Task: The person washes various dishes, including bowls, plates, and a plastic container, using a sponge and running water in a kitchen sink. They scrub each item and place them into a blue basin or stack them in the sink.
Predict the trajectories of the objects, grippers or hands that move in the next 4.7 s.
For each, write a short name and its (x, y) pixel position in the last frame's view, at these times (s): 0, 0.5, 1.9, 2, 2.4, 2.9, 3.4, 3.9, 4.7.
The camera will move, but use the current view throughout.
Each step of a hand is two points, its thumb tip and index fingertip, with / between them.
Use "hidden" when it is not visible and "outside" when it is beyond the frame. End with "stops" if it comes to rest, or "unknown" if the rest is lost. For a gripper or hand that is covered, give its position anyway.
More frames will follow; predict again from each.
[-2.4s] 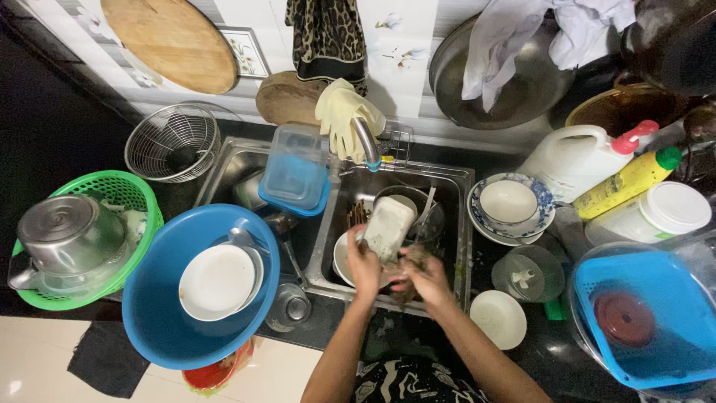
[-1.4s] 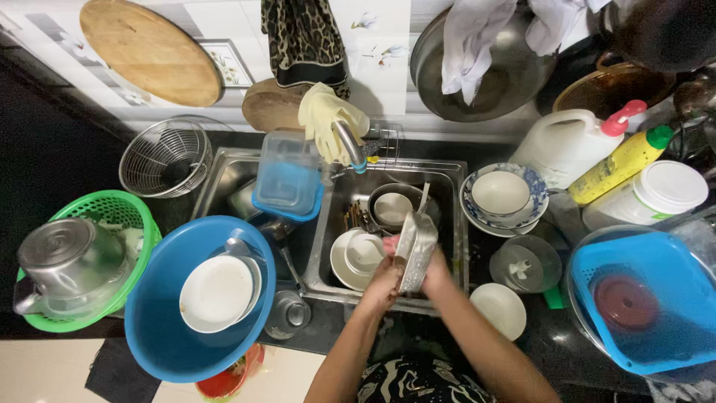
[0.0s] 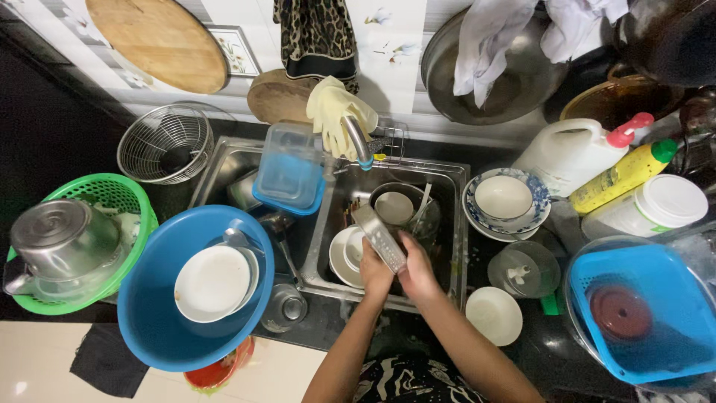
small clear rectangular plastic container: (379, 238) (382, 222) (391, 249) (386, 249) (388, 253) (398, 225) (383, 224) (367, 214) (413, 203)
brown scrubbing sponge: hidden (403, 271) (391, 258) (397, 244) (399, 234) (403, 256) (413, 217) (405, 258) (489, 316)
left hand: (398, 252)/(377, 238) (359, 240)/(356, 220) (369, 247)/(381, 238) (360, 246)/(373, 236) (369, 253)/(375, 238) (382, 242)/(384, 216) (358, 232)/(363, 194) (356, 235)/(334, 203) (341, 238)/(342, 223)
right hand: (406, 235)/(395, 231) (410, 244)/(393, 247) (390, 246)/(387, 243) (402, 235)/(400, 233) (392, 235)/(403, 227) (386, 246)/(379, 243) (401, 221)/(411, 216) (404, 237)/(403, 234) (473, 314)/(489, 291)

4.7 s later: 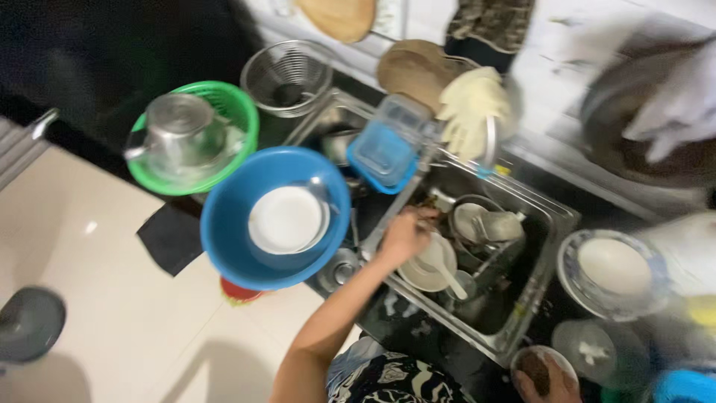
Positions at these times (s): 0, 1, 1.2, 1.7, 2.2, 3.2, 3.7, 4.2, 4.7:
brown scrubbing sponge: (535, 371) (527, 368) (529, 365) (533, 366) (529, 364) hidden hidden hidden (492, 241)
plain white plate: (284, 219) (269, 218) (283, 213) (422, 255) (494, 277) (475, 276) (466, 276) (461, 264) (465, 265)
left hand: (424, 230)/(431, 215) (246, 236)/(239, 230) (251, 225)/(248, 220) (396, 252)/(400, 240) (468, 277)/(474, 250) (438, 248)/(444, 264) (434, 250)/(443, 258) (430, 243)/(438, 247) (437, 248)/(440, 249)
right hand: (519, 360)/(544, 346) (517, 374)/(533, 347) (522, 373)/(538, 345) (526, 376)/(539, 349) (525, 375)/(538, 353) (450, 280)/(454, 250) (461, 270)/(468, 236) (481, 262)/(487, 231) (482, 240)/(500, 223)

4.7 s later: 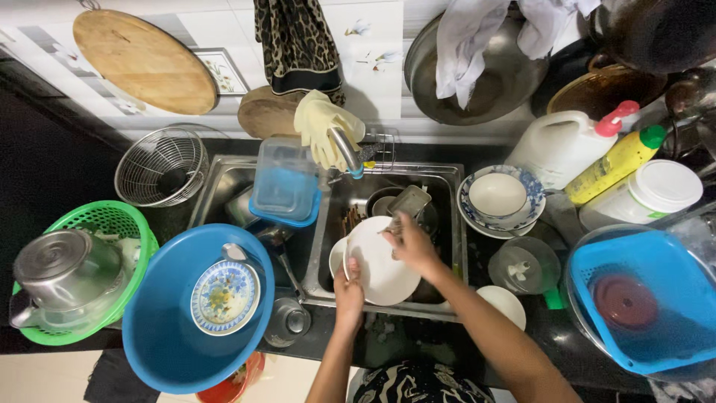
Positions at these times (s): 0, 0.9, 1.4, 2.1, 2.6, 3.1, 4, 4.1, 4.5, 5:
brown scrubbing sponge: (395, 227) (404, 245) (409, 229) (387, 233) (391, 262) (424, 223) (416, 209) (405, 218) (397, 207) (414, 250)
plain white plate: (383, 260) (380, 234) (390, 253) (385, 265) (375, 224) (393, 248) (391, 259) (392, 260) (389, 245) (386, 250)
left hand: (352, 258)/(360, 256) (361, 241)/(364, 237) (370, 233)/(368, 241) (379, 238)/(375, 237) (346, 226)/(338, 218) (380, 253)/(376, 245) (390, 277)/(388, 264) (395, 271)/(395, 257) (392, 271)/(394, 264) (390, 274)/(391, 265)
right hand: (386, 231)/(395, 209) (397, 233)/(401, 231) (398, 221)/(404, 216) (399, 235)/(393, 223) (397, 246)/(390, 250) (417, 214)/(416, 206) (406, 207)/(408, 226) (396, 214)/(395, 223) (384, 220)/(386, 233) (416, 213)/(403, 218)

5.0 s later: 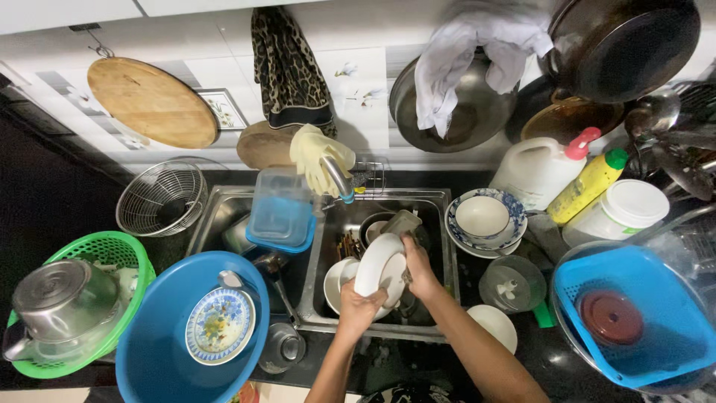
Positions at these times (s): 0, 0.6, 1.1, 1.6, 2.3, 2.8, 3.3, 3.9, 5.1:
brown scrubbing sponge: (407, 269) (405, 241) hidden hidden (407, 278) (406, 280) (405, 283) hidden (394, 268)
plain white plate: (380, 269) (384, 282) (370, 267) (375, 280) (375, 278) (374, 284) (371, 261) (368, 280) (370, 296)
left hand: (384, 292)/(384, 283) (378, 287)/(372, 268) (374, 283)/(375, 274) (375, 290)/(362, 271) (374, 299)/(372, 289) (380, 303)/(382, 290) (373, 283)/(373, 276) (383, 292)/(385, 287) (366, 319)/(367, 314)
right hand: (408, 232)/(396, 238) (392, 237)/(385, 246) (374, 244)/(379, 222) (372, 242)/(381, 216) (401, 234)/(393, 246) (369, 247)/(369, 258) (416, 235)/(403, 249) (362, 259)/(356, 237) (378, 276)/(379, 272)

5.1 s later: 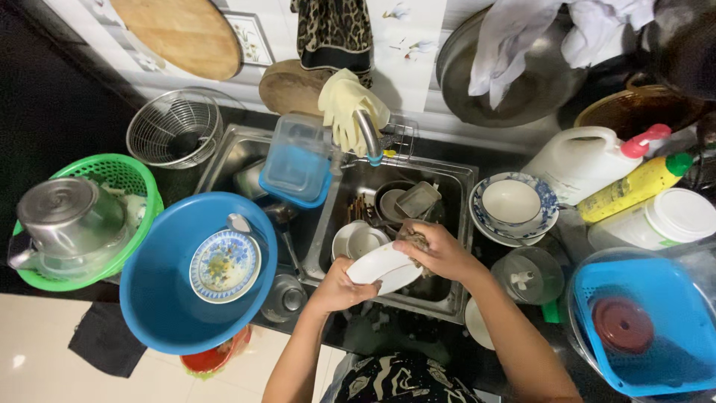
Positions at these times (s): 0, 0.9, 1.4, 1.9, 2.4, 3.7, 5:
brown scrubbing sponge: (416, 243) (423, 242) (432, 228) (399, 217) hidden (411, 214) hidden
plain white plate: (386, 266) (395, 269) (396, 253) (388, 249) (391, 249) (401, 243) (393, 254)
left hand: (378, 288)/(379, 284) (385, 292)/(382, 292) (386, 280)/(384, 280) (399, 267)/(402, 259) (402, 267)/(401, 264) (399, 275)/(397, 274) (403, 275)/(402, 270)
right hand: (398, 249)/(399, 244) (400, 245)/(405, 248) (452, 189)/(437, 201) (397, 219)/(390, 204) (404, 236)/(400, 197) (405, 233)/(405, 204) (403, 242)/(405, 201)

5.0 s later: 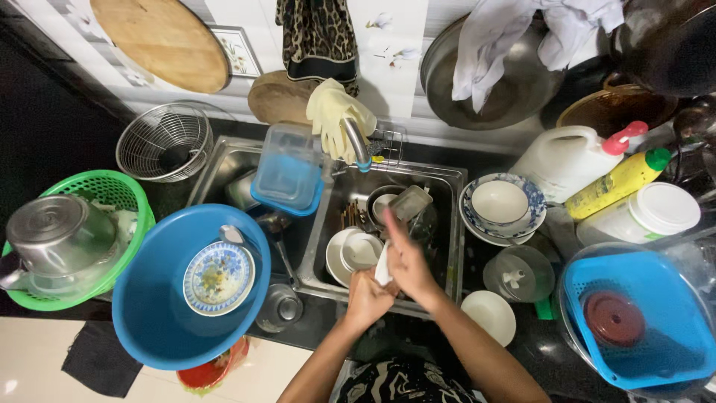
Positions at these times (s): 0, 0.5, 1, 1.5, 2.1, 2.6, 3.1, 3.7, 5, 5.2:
brown scrubbing sponge: hidden hidden hidden (420, 225) (418, 228) (428, 229) (439, 229) hidden (492, 315) (489, 310)
plain white plate: (384, 263) (384, 267) (382, 269) (393, 268) (389, 266) (401, 236) (390, 274) (384, 286) (401, 211) (407, 209)
left hand: (395, 284)/(393, 279) (388, 287)/(383, 288) (392, 287)/(390, 280) (388, 291)/(390, 283) (391, 283)/(388, 286) (397, 291)/(394, 261) (367, 272)/(364, 274) (339, 273)/(354, 278) (389, 209)/(391, 211) (399, 219)/(394, 215)
right hand: (393, 251)/(393, 210) (392, 253)/(390, 210) (391, 258)/(384, 216) (420, 206)/(425, 186) (417, 222)/(407, 218) (425, 230)/(406, 224) (451, 201)/(439, 215) (358, 287)/(353, 258) (492, 301)/(501, 288) (484, 304)/(489, 286)

